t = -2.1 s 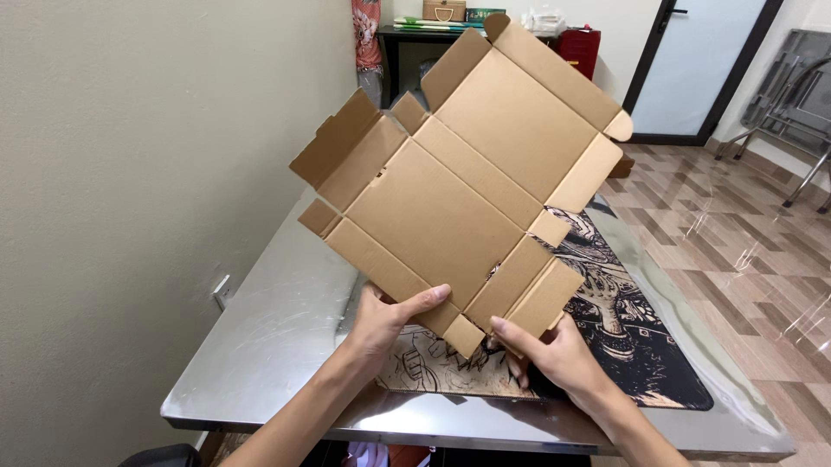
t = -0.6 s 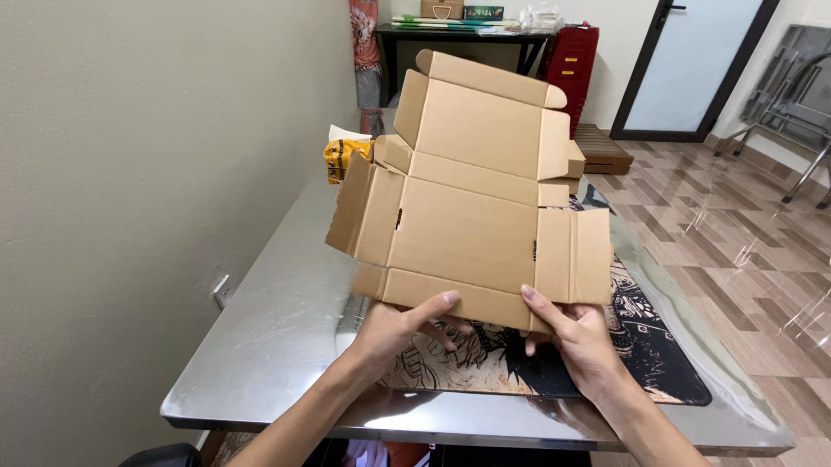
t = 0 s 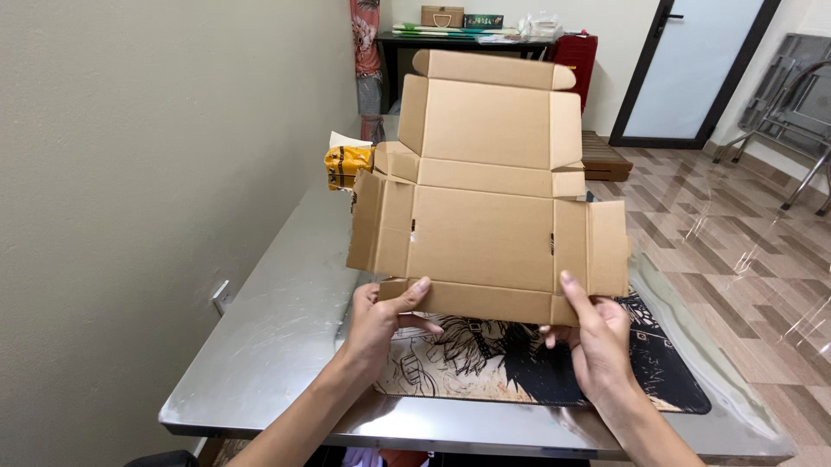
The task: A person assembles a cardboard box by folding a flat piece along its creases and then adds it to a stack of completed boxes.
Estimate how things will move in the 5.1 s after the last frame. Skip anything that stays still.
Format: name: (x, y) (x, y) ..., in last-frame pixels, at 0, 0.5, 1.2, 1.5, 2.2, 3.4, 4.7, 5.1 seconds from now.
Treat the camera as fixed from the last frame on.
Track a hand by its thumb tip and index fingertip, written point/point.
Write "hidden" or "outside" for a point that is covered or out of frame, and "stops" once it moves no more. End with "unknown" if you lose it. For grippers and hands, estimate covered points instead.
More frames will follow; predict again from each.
brown folding cardboard box: (486, 189) (478, 185) (489, 172) (494, 175) (494, 194) (459, 215) (458, 211) (470, 207)
left hand: (429, 284)/(421, 299) (423, 282)/(420, 294) (424, 284)/(400, 282) (429, 287)/(392, 285) (401, 264)/(441, 246) (424, 285)/(434, 276) (431, 288)/(439, 281) (435, 295)/(443, 289)
right hand: (563, 277)/(558, 285) (586, 270)/(561, 266) (584, 278)/(552, 279) (571, 282)/(547, 268) (570, 281)/(556, 276) (556, 282)/(539, 286) (568, 279)/(558, 267) (555, 285)/(557, 265)

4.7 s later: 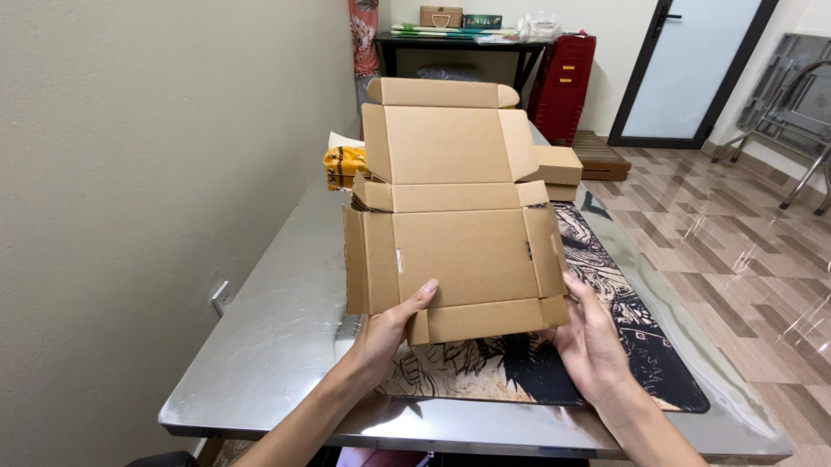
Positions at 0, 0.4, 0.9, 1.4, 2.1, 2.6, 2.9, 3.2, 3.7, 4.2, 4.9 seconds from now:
brown folding cardboard box: (457, 213) (469, 208) (466, 200) (468, 212) (485, 214) (480, 215) (475, 210) (474, 207) (474, 213) (471, 229) (474, 223)
left hand: (430, 290)/(438, 282) (434, 296)/(442, 291) (433, 297)/(444, 291) (436, 293)/(445, 287) (354, 256)/(408, 241) (414, 275)/(422, 275) (403, 271)/(412, 268) (393, 262)/(403, 257) (430, 273)/(419, 281) (402, 274)/(406, 266) (390, 257)/(413, 251)
right hand: (567, 280)/(557, 268) (554, 286)/(556, 266) (548, 288)/(549, 274) (553, 286)/(552, 268) (560, 281)/(565, 257) (551, 285)/(558, 253) (530, 301)/(536, 258) (532, 300)/(536, 257) (548, 287)/(554, 264) (542, 291)/(548, 266) (539, 296)/(571, 250)

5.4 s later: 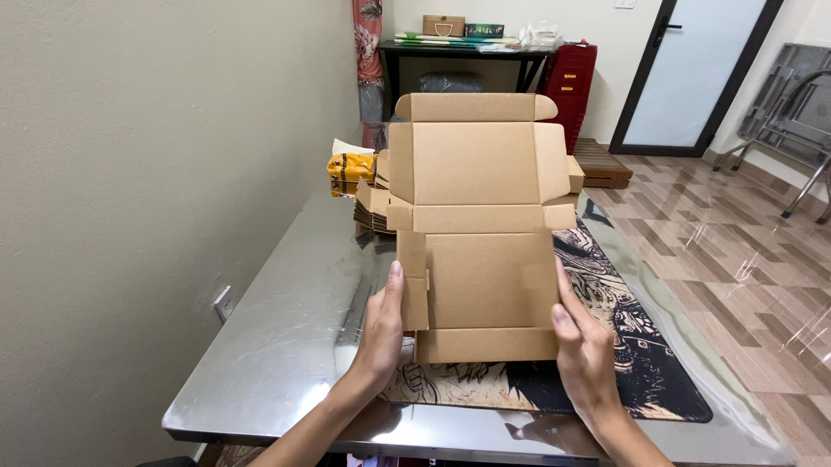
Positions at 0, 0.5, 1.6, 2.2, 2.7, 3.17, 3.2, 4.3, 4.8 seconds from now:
brown folding cardboard box: (478, 224) (476, 228) (481, 225) (483, 226) (478, 240) (486, 259) (486, 260) (488, 294) (485, 304)
left hand: (398, 267)/(434, 263) (429, 281)/(436, 261) (418, 280)/(429, 281) (422, 281)/(429, 283) (426, 279)/(431, 283) (428, 285)/(433, 287) (428, 284)/(431, 286) (426, 284)/(407, 276) (411, 270)/(407, 264)
right hand: (559, 310)/(563, 263) (537, 307)/(554, 262) (565, 293)/(563, 276) (573, 290)/(559, 276) (569, 295)/(558, 281) (566, 301)/(572, 261) (567, 301)/(575, 261) (573, 292)/(576, 270) (573, 291)/(569, 264)

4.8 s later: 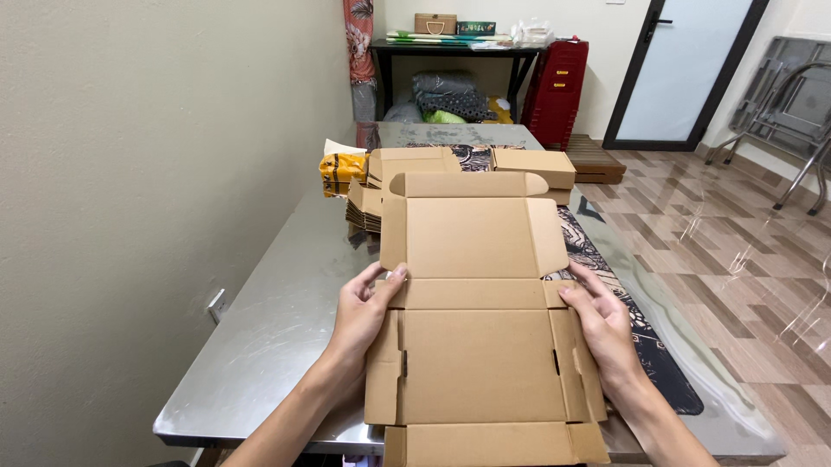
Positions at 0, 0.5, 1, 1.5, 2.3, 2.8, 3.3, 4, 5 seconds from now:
brown folding cardboard box: (478, 302) (481, 308) (481, 314) (481, 346) (479, 374) (475, 381) (489, 284) (490, 292) (490, 300)
left hand: (403, 270)/(399, 264) (396, 265)/(411, 282) (402, 271)/(408, 250) (422, 285)/(411, 257) (425, 295)/(426, 254) (401, 290)/(405, 285) (369, 292)/(355, 264) (368, 283)/(373, 265) (402, 301)/(410, 251)
right hand: (565, 288)/(560, 261) (566, 283)/(568, 257) (556, 289)/(557, 256) (559, 289)/(549, 287) (550, 298)/(534, 264) (558, 298)/(535, 279) (597, 280)/(577, 279) (609, 277)/(568, 285) (570, 303)/(565, 292)

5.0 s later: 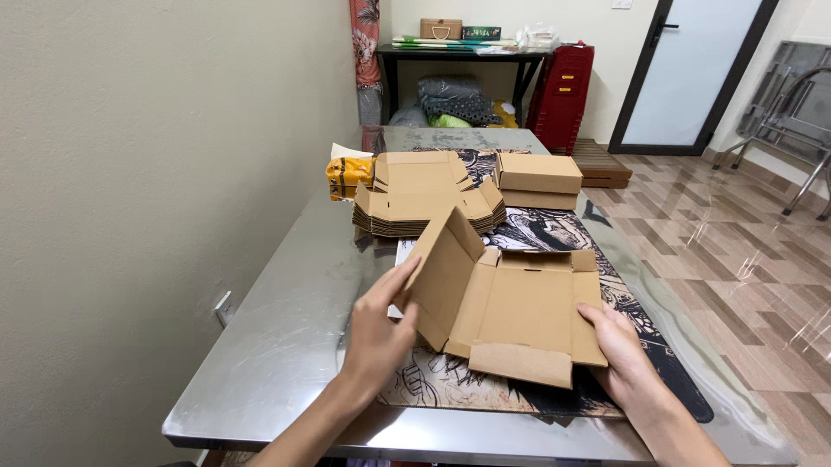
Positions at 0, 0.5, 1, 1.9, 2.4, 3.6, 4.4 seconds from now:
brown folding cardboard box: (497, 304) (501, 312) (507, 320) (510, 315) (510, 317) (477, 291) (443, 265)
left hand: (410, 305)/(418, 254) (423, 315)/(436, 265) (431, 335)/(459, 285) (465, 336)/(480, 301) (453, 346)/(474, 303) (437, 308)/(444, 313) (421, 305)/(425, 293)
right hand: (578, 307)/(573, 296) (543, 325)/(581, 273) (529, 330)/(523, 304) (526, 336)/(522, 302) (530, 295)/(548, 305) (530, 268)/(530, 254) (513, 265)/(506, 248)

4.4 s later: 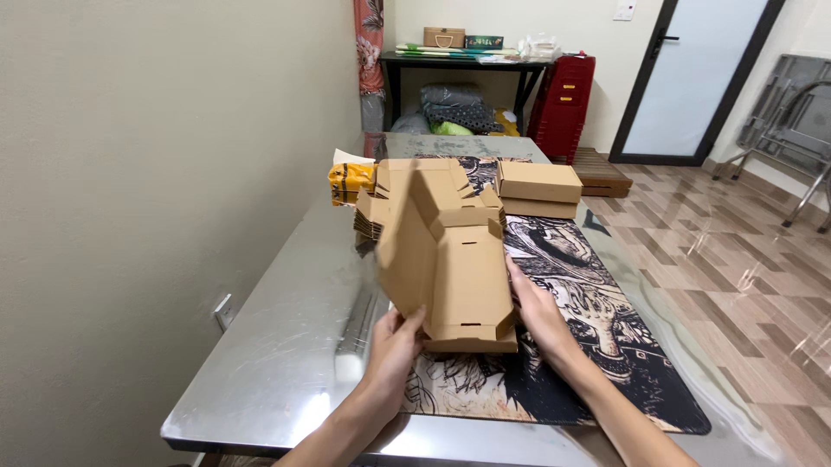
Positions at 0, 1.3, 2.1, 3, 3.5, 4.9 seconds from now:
brown folding cardboard box: (444, 270) (448, 236) (455, 239) (489, 256) (471, 270) (502, 254)
left hand: (421, 310)/(426, 297) (442, 301)/(433, 288) (433, 292)/(448, 297) (445, 316)/(445, 295) (440, 327)/(452, 332) (469, 321)/(460, 297)
right hand: (513, 271)/(506, 254) (518, 313)/(547, 249) (522, 331)/(545, 261) (488, 340)/(499, 303) (457, 359)/(467, 317) (473, 348)/(478, 366)

